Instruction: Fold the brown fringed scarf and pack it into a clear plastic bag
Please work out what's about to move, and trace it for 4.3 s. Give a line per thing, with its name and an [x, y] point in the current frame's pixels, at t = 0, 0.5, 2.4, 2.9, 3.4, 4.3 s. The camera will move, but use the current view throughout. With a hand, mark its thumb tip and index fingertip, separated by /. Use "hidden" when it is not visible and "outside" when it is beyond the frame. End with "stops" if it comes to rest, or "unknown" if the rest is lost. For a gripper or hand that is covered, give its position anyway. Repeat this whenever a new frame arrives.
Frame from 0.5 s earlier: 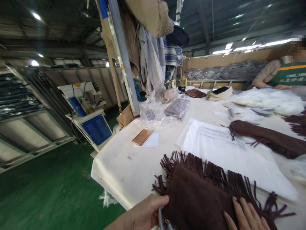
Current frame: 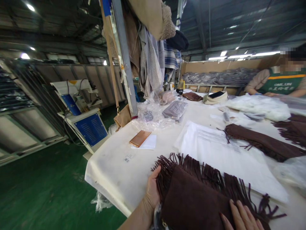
brown fringed scarf: [203, 201] [215, 208] [221, 185] [219, 213] [216, 219] [224, 229]
left hand: [163, 167]/[173, 168] outside/[202, 187] [214, 199]/[227, 195] outside [185, 161]/[181, 166] [185, 192]/[192, 188]

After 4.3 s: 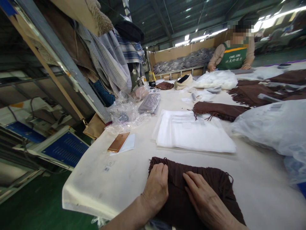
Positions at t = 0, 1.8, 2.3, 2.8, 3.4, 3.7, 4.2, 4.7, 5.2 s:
brown fringed scarf: [189, 195] [191, 174] stops
small clear plastic pouch: hidden hidden hidden [278, 224] [203, 210] [192, 175] [188, 170] [183, 170] [182, 169]
right hand: [191, 187]/[182, 176] outside outside outside [226, 225]/[221, 206] [209, 175]/[207, 166] [204, 163]/[193, 155] [181, 173]/[176, 158] [180, 172]/[179, 153]

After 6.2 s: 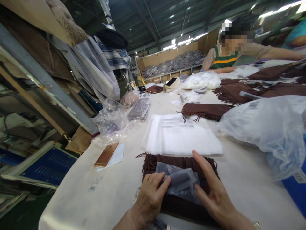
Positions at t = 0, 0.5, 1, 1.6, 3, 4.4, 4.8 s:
brown fringed scarf: [181, 185] [178, 171] stops
dark strap in plastic sleeve: [178, 183] [173, 177] stops
large clear plastic bag with printed text: [183, 134] [183, 134] [177, 134] [177, 135] [176, 136] [173, 136] [176, 136]
left hand: [164, 189]/[170, 179] [157, 159]/[158, 152] [168, 155]/[171, 144] [169, 144]/[170, 142] [157, 140]/[158, 142] unknown
right hand: [192, 181]/[190, 158] [206, 172]/[197, 157] [186, 153]/[181, 147] [185, 139]/[183, 142] [185, 142]/[189, 145] [216, 139]/[217, 138] [210, 141]/[216, 143]

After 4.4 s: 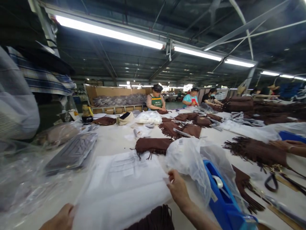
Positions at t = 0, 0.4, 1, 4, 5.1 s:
brown fringed scarf: [153, 222] [153, 222] [153, 222] [153, 222] outside
large clear plastic bag with printed text: [124, 188] [127, 190] [128, 184] [129, 222] outside
right hand: [166, 179]/[166, 177] [161, 185]/[166, 184] [162, 197]/[166, 201] outside outside

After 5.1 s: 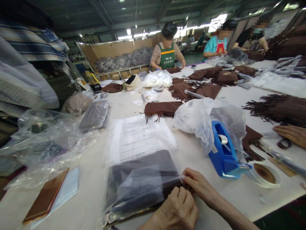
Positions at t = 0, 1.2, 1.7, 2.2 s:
brown fringed scarf: [142, 184] [140, 186] [142, 184] [149, 178]
left hand: [193, 207]/[192, 203] [185, 196]/[187, 187] [177, 185]/[177, 176] [98, 229]/[94, 216]

